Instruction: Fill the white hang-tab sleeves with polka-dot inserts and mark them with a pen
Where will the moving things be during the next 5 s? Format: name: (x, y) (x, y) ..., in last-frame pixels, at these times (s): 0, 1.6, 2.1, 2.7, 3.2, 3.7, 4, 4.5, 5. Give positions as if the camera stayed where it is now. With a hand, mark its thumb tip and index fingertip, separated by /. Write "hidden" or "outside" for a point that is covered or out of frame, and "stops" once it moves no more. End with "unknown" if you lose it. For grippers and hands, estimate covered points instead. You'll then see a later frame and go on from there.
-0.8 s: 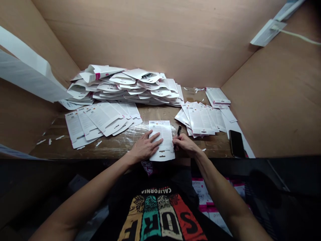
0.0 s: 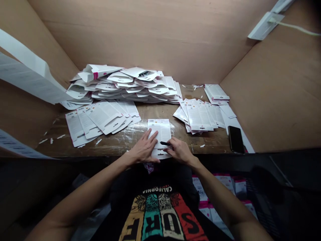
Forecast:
black pen: (166, 144) (212, 116) (223, 113) (216, 110) (209, 108) (198, 106) (184, 120) (174, 131) (175, 129)
white hang-tab sleeve: (160, 139) (195, 115) hidden hidden hidden hidden hidden hidden hidden
stack of white sleeves: (199, 116) (203, 111) (201, 116) (199, 112) (204, 88) (197, 93) stops
white hang-tab sleeve: (106, 116) (106, 116) (106, 116) (106, 116) (106, 116) (107, 119) (129, 131) (155, 133) (155, 132)
left hand: (160, 162)/(157, 143) (185, 115)/(178, 104) (195, 116)/(190, 110) (194, 110)/(184, 101) (204, 89)/(196, 84) (121, 114)/(119, 109) (132, 129)/(127, 119) (158, 135)/(155, 124) (158, 134)/(156, 124)
right hand: (166, 149)/(168, 147) (206, 117)/(210, 119) (214, 113)/(217, 115) (213, 110)/(210, 111) (207, 107)/(204, 111) (194, 108)/(193, 111) (182, 115)/(178, 123) (167, 131)/(169, 133) (168, 131)/(170, 135)

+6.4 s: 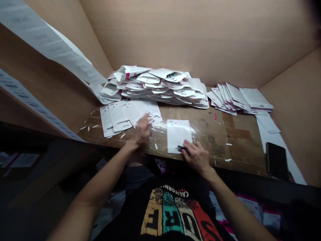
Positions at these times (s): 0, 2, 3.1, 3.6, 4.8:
black pen: (183, 148) hidden (232, 131) (170, 148) (189, 140)
white hang-tab sleeve: (179, 136) (214, 127) stops
white hang-tab sleeve: (138, 114) (164, 140) (216, 128) (233, 127) (233, 127)
white hang-tab sleeve: (152, 110) (152, 110) (154, 114) (161, 123) (168, 138)
left hand: (151, 125)/(153, 120) (165, 166)/(163, 147) (158, 122)/(156, 111) (164, 132)/(171, 125) (173, 141)/(174, 125)

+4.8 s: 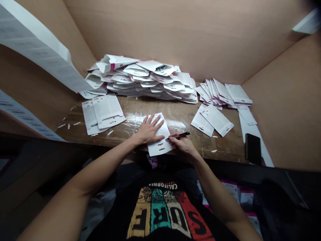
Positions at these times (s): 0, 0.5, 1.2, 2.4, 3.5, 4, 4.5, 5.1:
black pen: (179, 136) (180, 134) (168, 148) (233, 126) (180, 135) (164, 139) (174, 154) (176, 136)
white hang-tab sleeve: (158, 135) (158, 135) (157, 134) (214, 115) stops
white hang-tab sleeve: (109, 111) (109, 111) (109, 111) (114, 115) (161, 132) (160, 132) (168, 135) (167, 128)
white hang-tab sleeve: (90, 118) (90, 118) (90, 118) (90, 118) (145, 135) (142, 138) (150, 137) (157, 138)
left hand: (164, 137)/(164, 121) (163, 135)/(164, 121) (161, 145)/(157, 136) (125, 126)/(127, 120) (162, 135)/(166, 126) (161, 135)/(165, 126) (168, 156)/(167, 140) (164, 140)/(167, 136)
right hand: (169, 138)/(169, 139) (170, 140)/(170, 142) (166, 165)/(165, 155) (224, 122)/(219, 127) (171, 135)/(172, 137) (168, 142)/(168, 143) (173, 156)/(173, 149) (171, 141)/(175, 141)

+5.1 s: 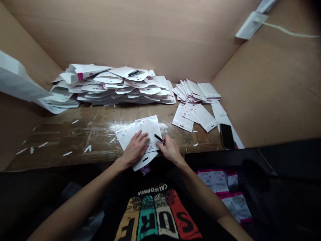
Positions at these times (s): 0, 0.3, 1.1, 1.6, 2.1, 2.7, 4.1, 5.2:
black pen: (160, 139) (197, 120) (160, 137) (157, 139) (146, 144) (146, 143) (147, 154) (183, 125)
white hang-tab sleeve: (150, 133) (175, 122) (193, 124) (193, 124) (193, 124) (193, 124) (193, 124) hidden
white hang-tab sleeve: (134, 145) (130, 141) (138, 139) (138, 139) (137, 140) (138, 140) (138, 143) (197, 115)
bunch of open white sleeves: (110, 77) (110, 77) (110, 77) (110, 77) (110, 77) (110, 77) (110, 77) (118, 79)
left hand: (148, 145)/(151, 141) (141, 143)/(142, 136) (143, 142)/(148, 134) (142, 143)/(148, 135) (140, 143)/(147, 135) (140, 143)/(146, 135) (137, 173)/(132, 162) (132, 92)/(142, 81)
right hand: (156, 145)/(160, 144) (189, 126)/(193, 128) (154, 137)/(157, 139) (150, 141)/(152, 143) (152, 147)/(146, 146) (148, 145)/(147, 146) (147, 163)/(145, 155) (181, 129)/(186, 121)

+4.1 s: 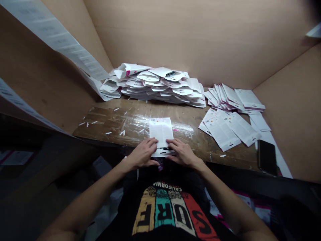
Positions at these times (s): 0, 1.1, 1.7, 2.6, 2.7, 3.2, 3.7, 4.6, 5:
black pen: (169, 149) (211, 129) (204, 128) (202, 138) (207, 143) (204, 143) (201, 143) (204, 149) (202, 148)
white hang-tab sleeve: (162, 137) (227, 121) stops
bunch of open white sleeves: (151, 76) (155, 76) (154, 94) (135, 109) (134, 107) (134, 108) (130, 108) (129, 112) (127, 113)
white hang-tab sleeve: hidden hidden hidden (184, 132) (188, 136) (187, 134) (185, 134) (188, 138) (188, 136)
white hang-tab sleeve: hidden hidden hidden (152, 140) (152, 140) (164, 128) (162, 137) stops
left hand: (158, 163)/(155, 152) (165, 89)/(176, 79) (151, 105)/(157, 104) (117, 126)/(127, 116) (117, 125)/(123, 112) (148, 133)/(150, 123) (112, 121)/(101, 112) (133, 135)/(123, 124) (150, 146)/(144, 128)
right hand: (168, 156)/(167, 149) (208, 132)/(214, 125) (200, 129)/(203, 124) (194, 141)/(195, 140) (198, 146)/(199, 145) (194, 145)/(196, 144) (192, 145)/(194, 145) (194, 150)/(195, 152) (193, 149)/(194, 151)

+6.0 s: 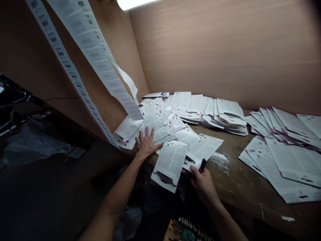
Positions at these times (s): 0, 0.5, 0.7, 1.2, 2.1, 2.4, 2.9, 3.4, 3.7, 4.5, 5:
black pen: (202, 167) (186, 146) (190, 148) (209, 162) (254, 186) (233, 173) (230, 171) (207, 167) (224, 186) (232, 200) (232, 202)
bunch of open white sleeves: (155, 124) (157, 114) (156, 117) (155, 123) (154, 120) stops
white hang-tab sleeve: (202, 151) (200, 135) (199, 136) (214, 146) (203, 163) (201, 161) (200, 161) (198, 160) (202, 164) (208, 174) (206, 175)
left hand: (163, 144)/(154, 129) (159, 130)/(156, 118) (148, 136)/(152, 126) (148, 144)/(140, 135) (198, 157)/(201, 147) (210, 166)/(209, 149) (210, 163)/(210, 150) (206, 159)/(208, 150) (209, 166)/(209, 152) (218, 186)/(221, 180) (216, 197)/(220, 181)
right hand: (189, 165)/(192, 165) (180, 142)/(183, 144) (182, 144)/(186, 146) (195, 156)/(201, 157) (258, 172)/(242, 180) (222, 170)/(221, 171) (218, 167)/(220, 171) (212, 173)/(210, 173) (219, 199)/(219, 196) (219, 201)/(225, 201) (218, 201)/(224, 202)

